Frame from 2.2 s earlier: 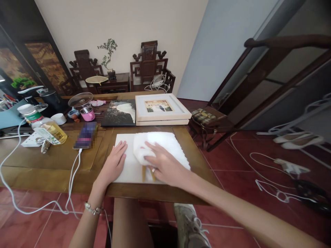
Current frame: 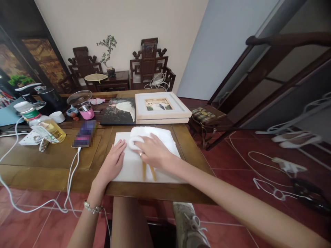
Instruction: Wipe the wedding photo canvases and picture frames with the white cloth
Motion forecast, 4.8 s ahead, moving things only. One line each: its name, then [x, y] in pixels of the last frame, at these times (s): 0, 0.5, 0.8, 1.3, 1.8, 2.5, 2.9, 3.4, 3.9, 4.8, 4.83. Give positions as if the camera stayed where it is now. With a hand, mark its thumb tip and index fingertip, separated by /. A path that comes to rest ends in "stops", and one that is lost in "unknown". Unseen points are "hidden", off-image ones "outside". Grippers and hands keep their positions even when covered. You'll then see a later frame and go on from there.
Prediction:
white cloth: [154, 142] [150, 173] [155, 144] [149, 135] [181, 162] [173, 144] [179, 172] [169, 143] [161, 153] [152, 145] [152, 142]
left hand: [124, 152]/[129, 143] [119, 148]/[123, 138] [127, 154]/[130, 145] stops
right hand: [138, 151]/[133, 148] [143, 196]/[137, 199] [136, 146]/[138, 148] [136, 135]/[137, 137] [177, 178]/[175, 176] [163, 150]/[165, 153] [179, 190]/[177, 188] [159, 152]/[152, 152] [153, 167]/[145, 166] [149, 162]/[137, 159] [147, 156]/[137, 154]

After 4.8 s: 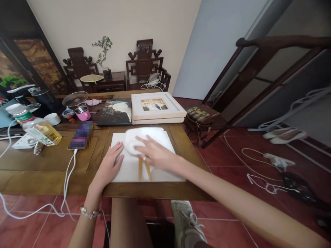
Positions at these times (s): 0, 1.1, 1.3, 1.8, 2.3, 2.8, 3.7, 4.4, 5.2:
white cloth: [149, 143] [150, 145] [150, 169] [149, 141] [150, 173] [128, 135] [178, 167] [181, 175] [172, 155]
left hand: [124, 156]/[127, 145] [122, 155]/[127, 146] [121, 155]/[127, 146] [120, 153]/[123, 142] [119, 154]/[121, 140] [124, 157]/[126, 147] stops
right hand: [144, 156]/[134, 154] [141, 157]/[132, 153] [143, 195]/[132, 189] [136, 154]/[128, 148] [142, 200]/[132, 197] [117, 139]/[117, 140] [182, 186]/[172, 180] [183, 193]/[175, 193] [171, 170]/[167, 167]

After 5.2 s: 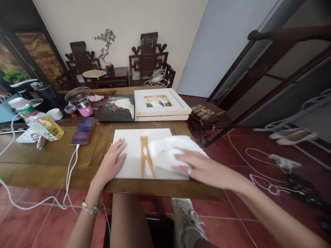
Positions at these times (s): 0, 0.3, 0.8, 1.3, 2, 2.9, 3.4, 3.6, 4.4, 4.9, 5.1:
white cloth: [176, 152] [182, 166] [171, 144] [174, 147] [165, 171] [156, 165] [150, 150] [152, 174] [150, 174] [143, 134] [141, 154]
right hand: [174, 167]/[169, 165] [178, 177]/[176, 179] [167, 157]/[163, 158] [167, 153]/[165, 155] [165, 191]/[155, 194] [147, 184]/[140, 184] [140, 171]/[135, 166] [141, 200]/[136, 194] [134, 195]/[133, 193] [129, 146]/[126, 142] [129, 176]/[121, 171]

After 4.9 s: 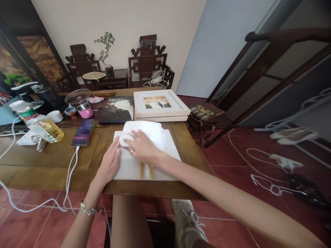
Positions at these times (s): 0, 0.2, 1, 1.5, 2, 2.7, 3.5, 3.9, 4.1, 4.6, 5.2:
white cloth: [142, 136] [140, 155] [130, 132] [174, 141] [171, 142] [180, 174] [184, 175] [165, 138] [165, 160] [156, 139] [158, 160]
left hand: [119, 149]/[122, 138] [113, 149]/[117, 135] [124, 151]/[128, 145] [125, 152]/[128, 145] stops
right hand: [128, 147]/[125, 144] [128, 178]/[121, 173] [118, 133]/[119, 136] [167, 148]/[164, 148] [164, 146]/[164, 149] [183, 192]/[181, 194] [184, 191]/[183, 192] [152, 136]/[151, 142] [156, 176]/[148, 175] [144, 142]/[144, 146] [147, 168]/[147, 171]

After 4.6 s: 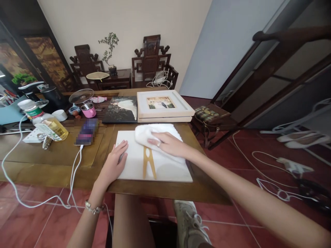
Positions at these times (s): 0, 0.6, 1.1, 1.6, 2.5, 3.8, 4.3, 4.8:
white cloth: [159, 139] [161, 160] [158, 162] [152, 136] [150, 138] [175, 140] [181, 156] [181, 160]
left hand: [127, 154]/[131, 145] [127, 154]/[132, 145] [127, 153]/[132, 145] [127, 154]/[131, 144] [120, 147]/[126, 140] [127, 152]/[131, 147] stops
right hand: [148, 142]/[148, 146] [151, 168]/[150, 172] [148, 181]/[144, 181] [138, 142]/[138, 142] [134, 147]/[134, 147] [164, 138]/[167, 146] [175, 159]/[173, 160] [177, 168]/[174, 169]

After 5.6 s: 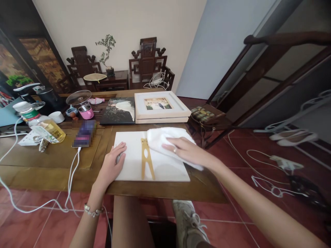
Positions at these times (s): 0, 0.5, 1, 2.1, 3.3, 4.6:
white cloth: [172, 144] [173, 154] [168, 166] [155, 166] [146, 138] [161, 133]
left hand: [126, 154]/[130, 148] [125, 155]/[129, 147] [126, 155]/[128, 145] [125, 155]/[128, 145] [123, 152]/[126, 141] [126, 156]/[129, 146]
right hand: [163, 146]/[164, 152] [164, 154]/[169, 162] [157, 181]/[149, 181] [144, 183]/[140, 184] [131, 141]/[133, 143] [150, 128]/[147, 131]

